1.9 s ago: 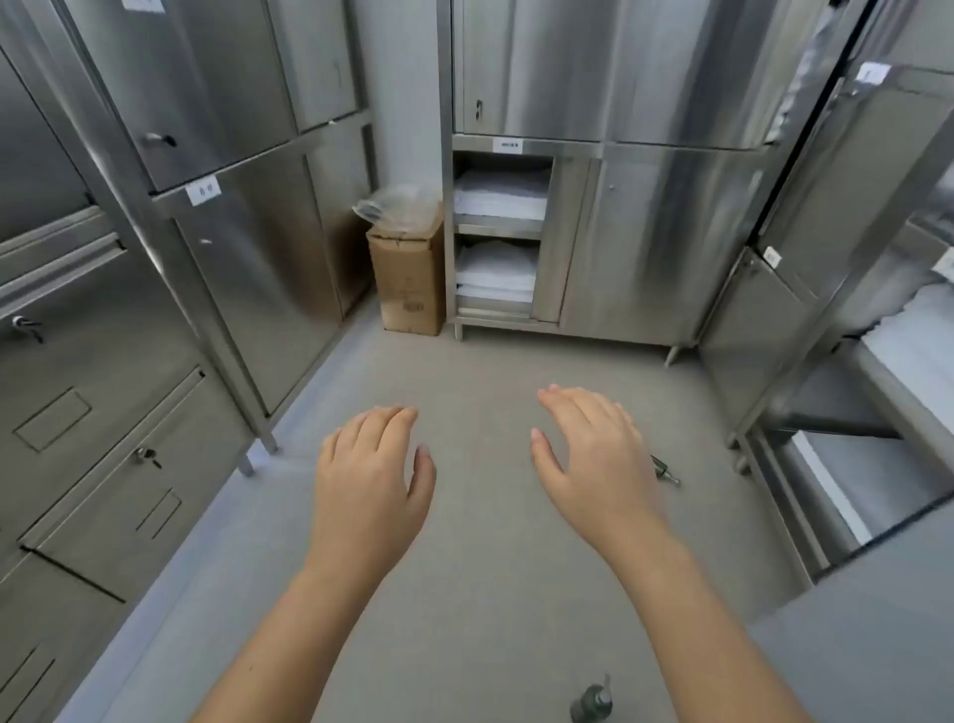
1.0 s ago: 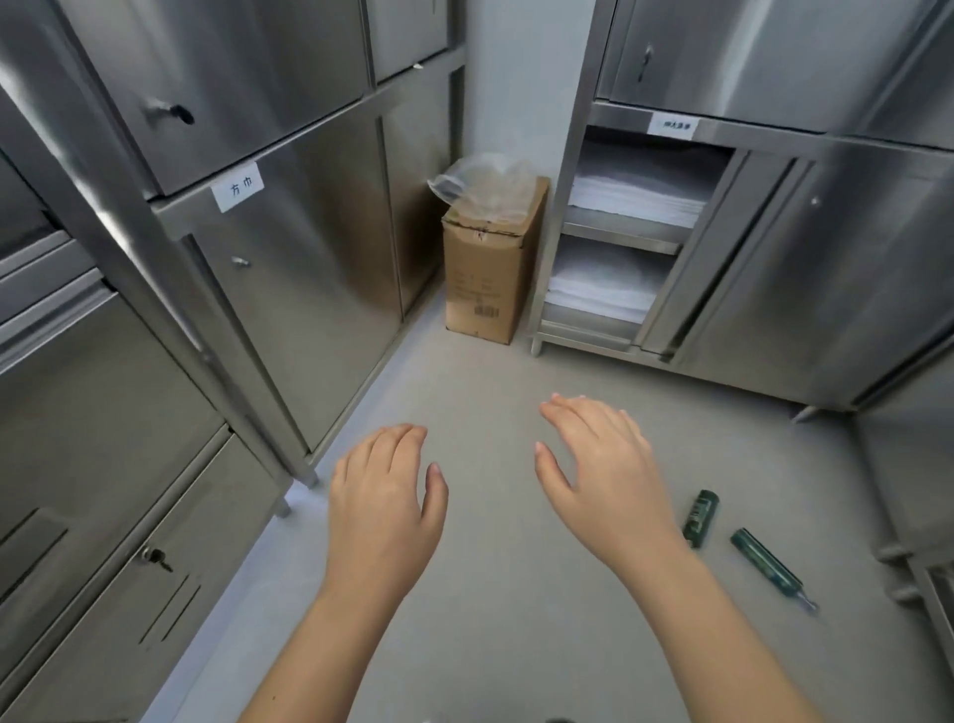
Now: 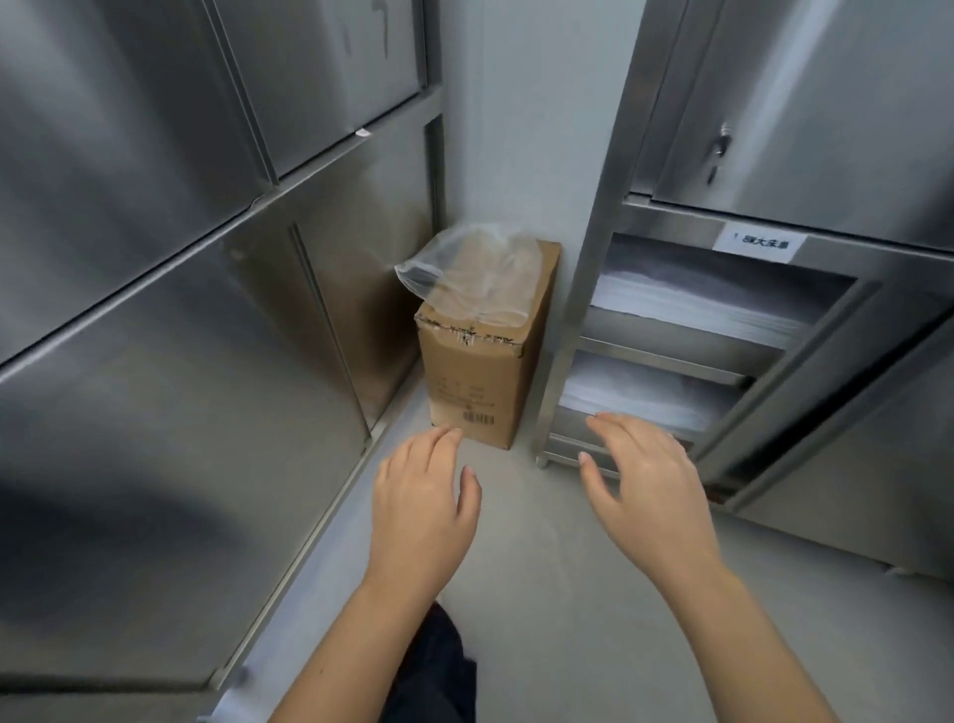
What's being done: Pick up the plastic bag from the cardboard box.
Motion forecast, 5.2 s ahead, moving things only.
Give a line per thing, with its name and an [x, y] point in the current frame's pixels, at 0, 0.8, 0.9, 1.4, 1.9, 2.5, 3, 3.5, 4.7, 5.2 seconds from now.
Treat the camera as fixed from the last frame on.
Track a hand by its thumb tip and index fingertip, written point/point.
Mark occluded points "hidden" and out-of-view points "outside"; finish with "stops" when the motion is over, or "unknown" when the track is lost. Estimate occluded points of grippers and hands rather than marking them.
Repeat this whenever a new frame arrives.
clear plastic bag: [474, 273] [474, 273] [474, 273] [474, 273] [474, 273] [481, 269] [481, 242] [489, 235] [478, 240] [476, 249]
left hand: [463, 473]/[457, 443] [391, 245]/[393, 241] [399, 240]/[402, 237] [419, 242]/[421, 236] [420, 281]/[425, 267] [420, 283]/[425, 273] [447, 222]/[446, 225] [472, 159]/[472, 162] [441, 127]/[444, 131] [445, 155]/[449, 152]
right hand: [587, 454]/[587, 428] [462, 243]/[468, 239] [463, 236]/[468, 232] [459, 234]/[461, 235] [444, 266]/[447, 269] [442, 279]/[440, 279] [460, 223]/[459, 223] [507, 205]/[511, 202] [525, 241]/[534, 241] [531, 213]/[534, 207]

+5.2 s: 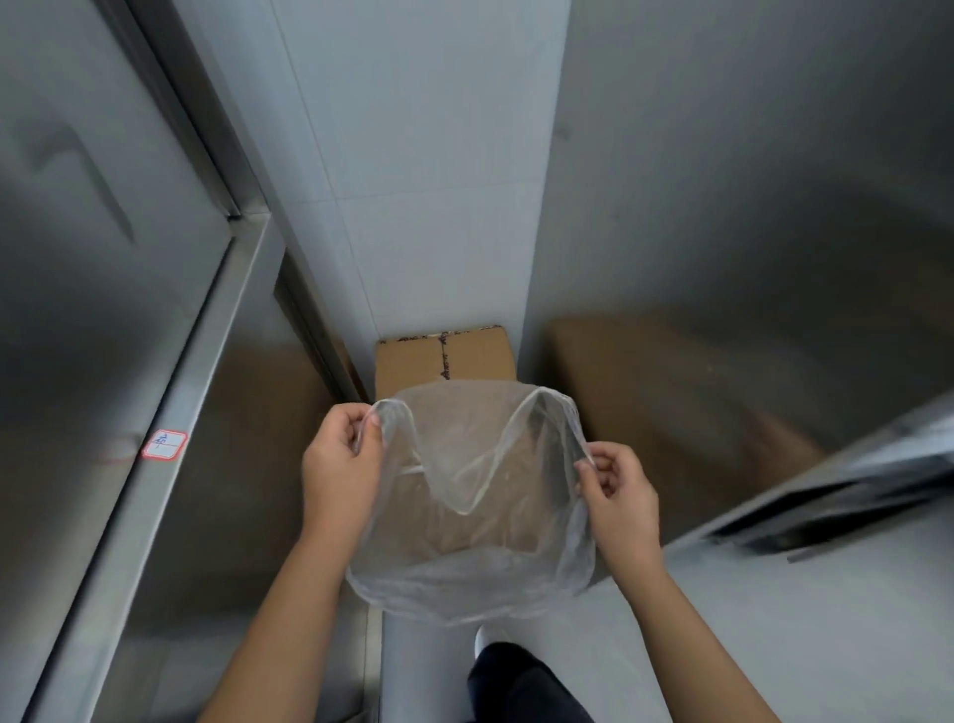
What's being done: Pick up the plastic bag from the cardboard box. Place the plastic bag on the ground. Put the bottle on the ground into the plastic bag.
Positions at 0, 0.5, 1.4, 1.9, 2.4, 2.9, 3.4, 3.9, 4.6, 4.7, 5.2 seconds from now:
clear plastic bag: [474, 504] [592, 692] outside outside outside outside outside outside outside outside outside
left hand: [373, 412]/[384, 415] [556, 560]/[576, 569] outside outside outside outside outside outside outside outside outside
right hand: [582, 459]/[581, 447] [784, 704]/[797, 711] unknown

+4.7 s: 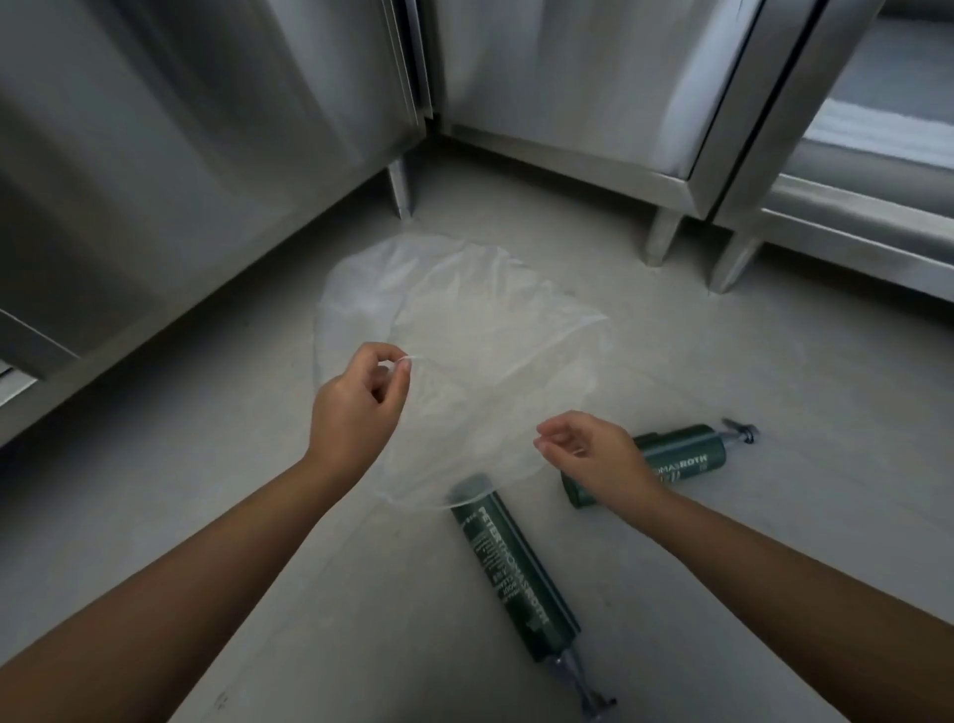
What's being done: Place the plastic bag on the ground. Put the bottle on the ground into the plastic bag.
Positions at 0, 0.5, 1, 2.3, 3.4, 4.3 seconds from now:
clear plastic bag: [455, 365] [456, 387] [449, 384] [470, 372] [425, 400] [460, 410]
green pump bottle: [517, 574] [511, 574] [503, 572] [622, 469] [433, 448] [460, 475]
left hand: [405, 360]/[401, 363] [423, 415]/[413, 419] [407, 413]/[399, 419] [452, 367]/[445, 378] [393, 337]/[394, 347] [458, 351]/[459, 367]
right hand: [537, 440]/[534, 429] [529, 602]/[536, 558] [505, 626]/[526, 551] [648, 517]/[646, 450] [421, 451]/[440, 425] [524, 496]/[510, 480]

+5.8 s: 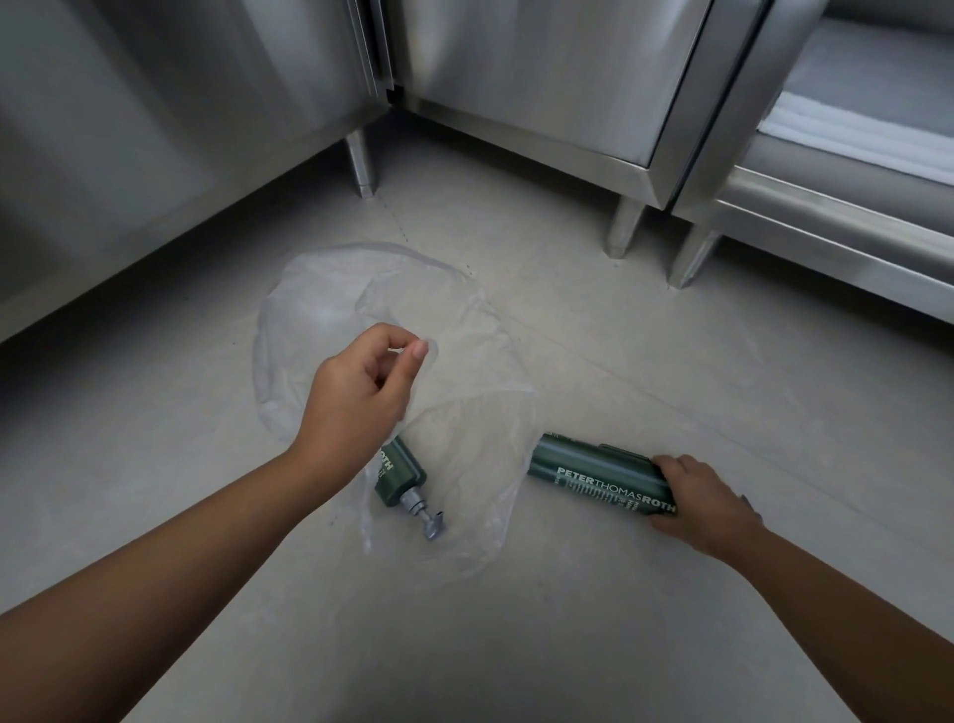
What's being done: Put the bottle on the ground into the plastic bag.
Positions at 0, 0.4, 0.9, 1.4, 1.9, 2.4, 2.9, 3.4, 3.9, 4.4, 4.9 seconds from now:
clear plastic bag: [402, 395] [410, 391] [396, 395] [389, 395] [366, 384] [333, 367] [367, 387] [403, 400] [409, 402] [400, 359] hidden
green pump bottle: [394, 468] [394, 468] [394, 468] [394, 468] [394, 468] [394, 468] [394, 468] [394, 468] [394, 468] [354, 416] [398, 284]
green pump bottle: [608, 477] [642, 449] [555, 498] [461, 478] [402, 425] [389, 400] [385, 414] [397, 419] [397, 419] [381, 365] hidden
left hand: [424, 341]/[425, 359] [440, 332]/[444, 350] [419, 311]/[425, 330] [364, 276]/[377, 297] [327, 257]/[334, 273] [300, 241]/[307, 258] [336, 257]/[344, 272] [369, 266]/[380, 284] [336, 279]/[347, 297] [251, 216]/[262, 232] unknown
right hand: [644, 505]/[647, 456] [670, 511]/[682, 455] [604, 558]/[596, 484] [489, 526]/[510, 474] [426, 460]/[453, 432] [412, 435]/[429, 426] [442, 469]/[441, 442] [545, 513]/[541, 493] [535, 472]/[547, 465] [542, 414]/[540, 415] outside

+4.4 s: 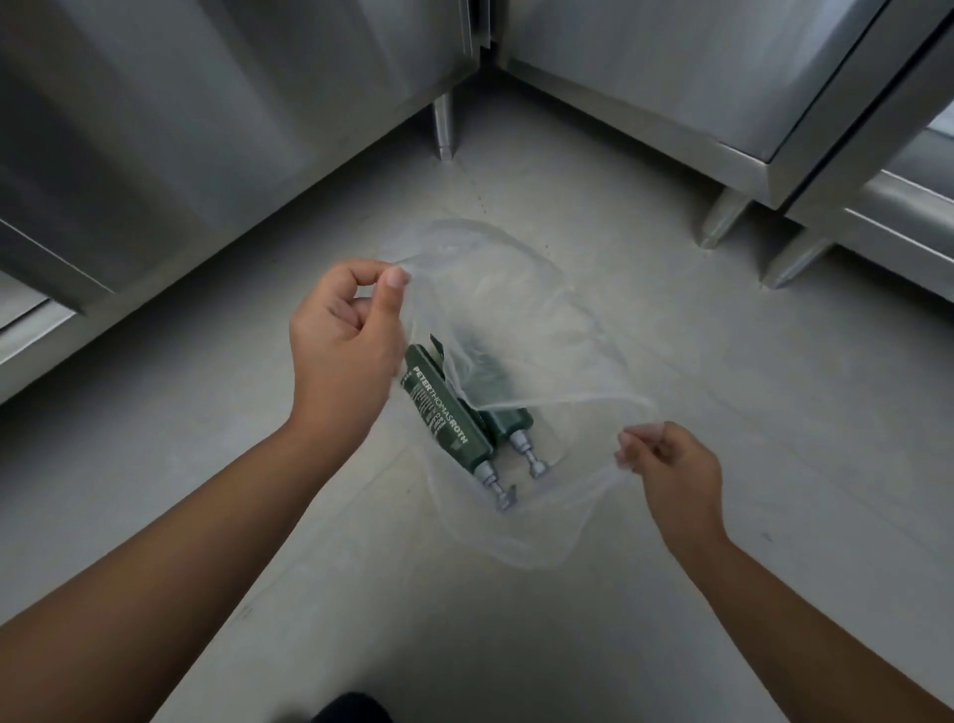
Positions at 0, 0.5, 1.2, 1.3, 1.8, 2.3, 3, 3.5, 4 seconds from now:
clear plastic bag: [504, 388] [808, 124] hidden hidden hidden hidden hidden hidden hidden
green pump bottle: [444, 414] [576, 415] hidden hidden hidden hidden hidden hidden hidden
right hand: [623, 435]/[622, 439] outside unknown

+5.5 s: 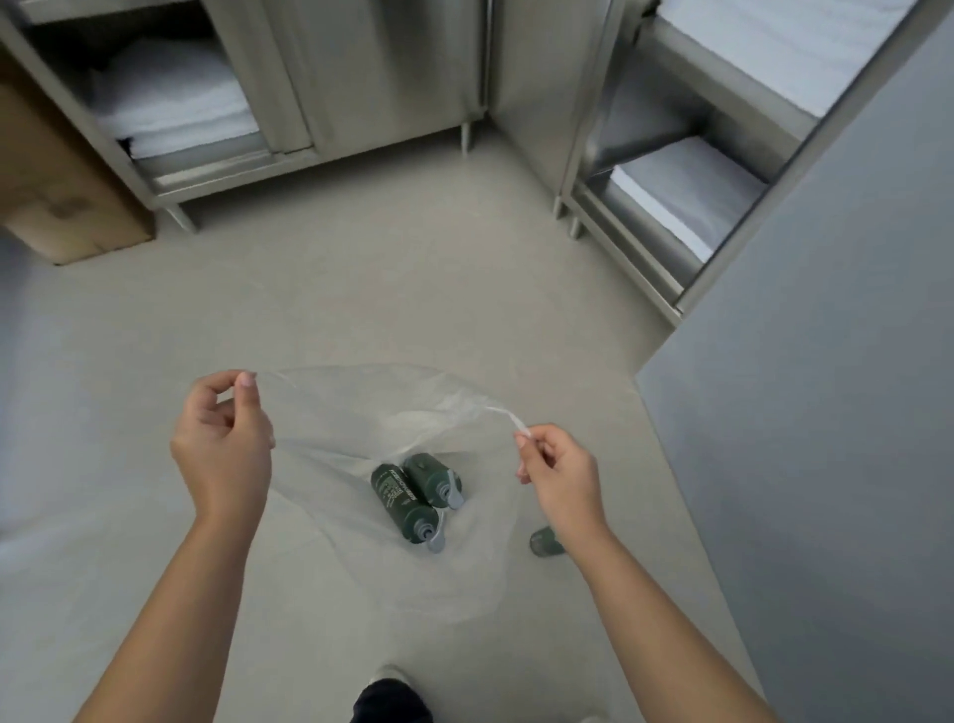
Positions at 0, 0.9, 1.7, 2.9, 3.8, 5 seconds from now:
clear plastic bag: [410, 477] [472, 457] [509, 491] [511, 496] [506, 498] [505, 502]
green pump bottle: [404, 502] [461, 491] [506, 533] [506, 533] [506, 533] hidden
green pump bottle: [432, 479] [461, 470] [482, 495] [482, 495] [482, 495] hidden
green pump bottle: [547, 543] [547, 543] [547, 543] [567, 542] [558, 507] [484, 472]
left hand: [243, 368]/[252, 380] [442, 402]/[447, 412] [519, 463]/[522, 474] [531, 471]/[535, 481] [518, 467]/[521, 477] [491, 478]/[494, 486]
right hand: [521, 436]/[515, 449] [525, 425]/[523, 431] [579, 507]/[580, 504] [584, 530]/[586, 528] [603, 495]/[604, 501] [513, 481]/[513, 484]

